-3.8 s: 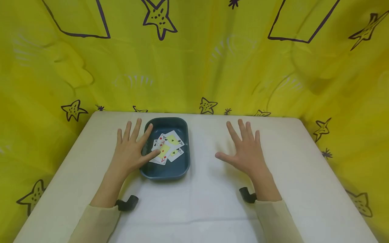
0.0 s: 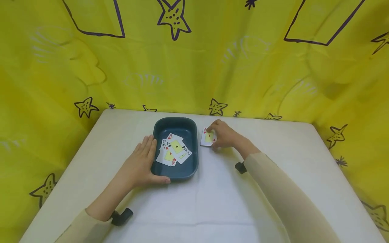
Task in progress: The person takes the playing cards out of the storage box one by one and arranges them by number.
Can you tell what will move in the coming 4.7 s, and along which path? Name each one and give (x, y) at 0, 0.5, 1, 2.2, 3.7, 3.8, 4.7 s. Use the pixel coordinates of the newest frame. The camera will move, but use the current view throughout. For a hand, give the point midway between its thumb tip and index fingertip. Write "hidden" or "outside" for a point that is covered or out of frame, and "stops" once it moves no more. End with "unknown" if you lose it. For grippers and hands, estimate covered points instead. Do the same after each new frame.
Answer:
black ace card: (176, 146) (176, 146) (176, 146) (172, 154) (171, 159) (171, 158) (194, 139)
right hand: (212, 140) (213, 140) (200, 133) (174, 159) (170, 157) (170, 156) (194, 139)

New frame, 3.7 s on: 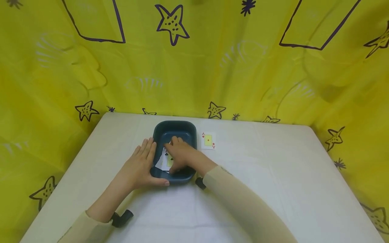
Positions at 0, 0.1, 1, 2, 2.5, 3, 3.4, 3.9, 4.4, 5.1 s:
black ace card: (169, 160) (169, 159) (193, 141) (223, 138) (227, 140) stops
right hand: (169, 159) (169, 158) (193, 141) (223, 139) (229, 140) (229, 141) (228, 140) (213, 138) (189, 146) (169, 156)

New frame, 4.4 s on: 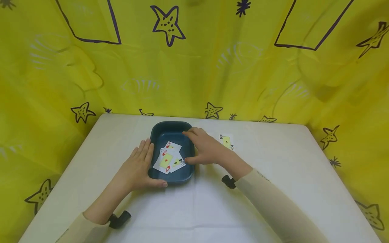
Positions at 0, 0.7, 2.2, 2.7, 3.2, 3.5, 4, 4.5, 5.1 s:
ace of hearts card: (166, 161) (167, 160) (163, 160) (169, 153) (188, 142) (201, 139) (220, 141) (235, 143) (247, 144)
right hand: (186, 147) (166, 157) (163, 161) (169, 153) (189, 142) (202, 139) (221, 141) (238, 143) (248, 144)

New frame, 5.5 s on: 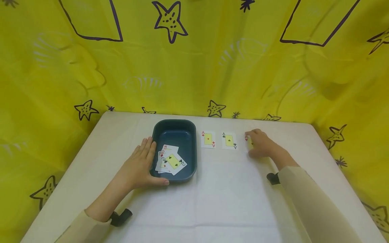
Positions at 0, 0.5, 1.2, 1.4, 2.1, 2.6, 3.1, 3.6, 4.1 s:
two of clubs card: (174, 161) (174, 161) (174, 161) (173, 162) (172, 162) (172, 162) (180, 153) (202, 155) (208, 160)
right hand: (250, 143) (214, 142) (177, 159) (176, 160) (172, 165) (172, 162) (179, 153) (202, 155) (209, 160)

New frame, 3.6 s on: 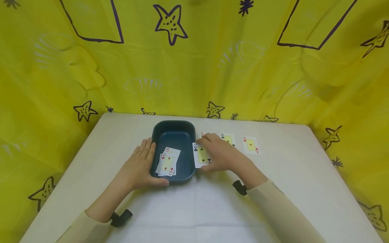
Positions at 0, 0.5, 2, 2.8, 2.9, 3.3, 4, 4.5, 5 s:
two of clubs card: (202, 155) (207, 160) hidden (210, 162) stops
two of diamonds card: (168, 164) (168, 164) (168, 164) (168, 163) (167, 163) (167, 163) (176, 152) (198, 151) (219, 155)
right hand: (201, 155) (208, 160) (175, 159) (168, 164) (167, 164) (166, 164) (178, 152) (199, 151) (219, 156)

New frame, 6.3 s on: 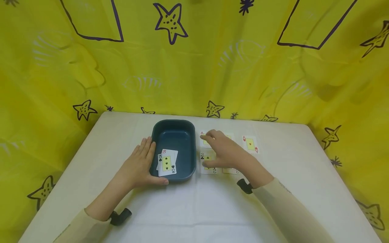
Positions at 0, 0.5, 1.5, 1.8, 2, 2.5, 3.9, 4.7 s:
three of spades card: (167, 163) (167, 163) (166, 166) (167, 165) (166, 165) (167, 163) (200, 163) (212, 192)
right hand: (205, 151) (171, 161) (167, 166) (166, 164) (166, 163) (164, 162) (199, 163) (210, 191)

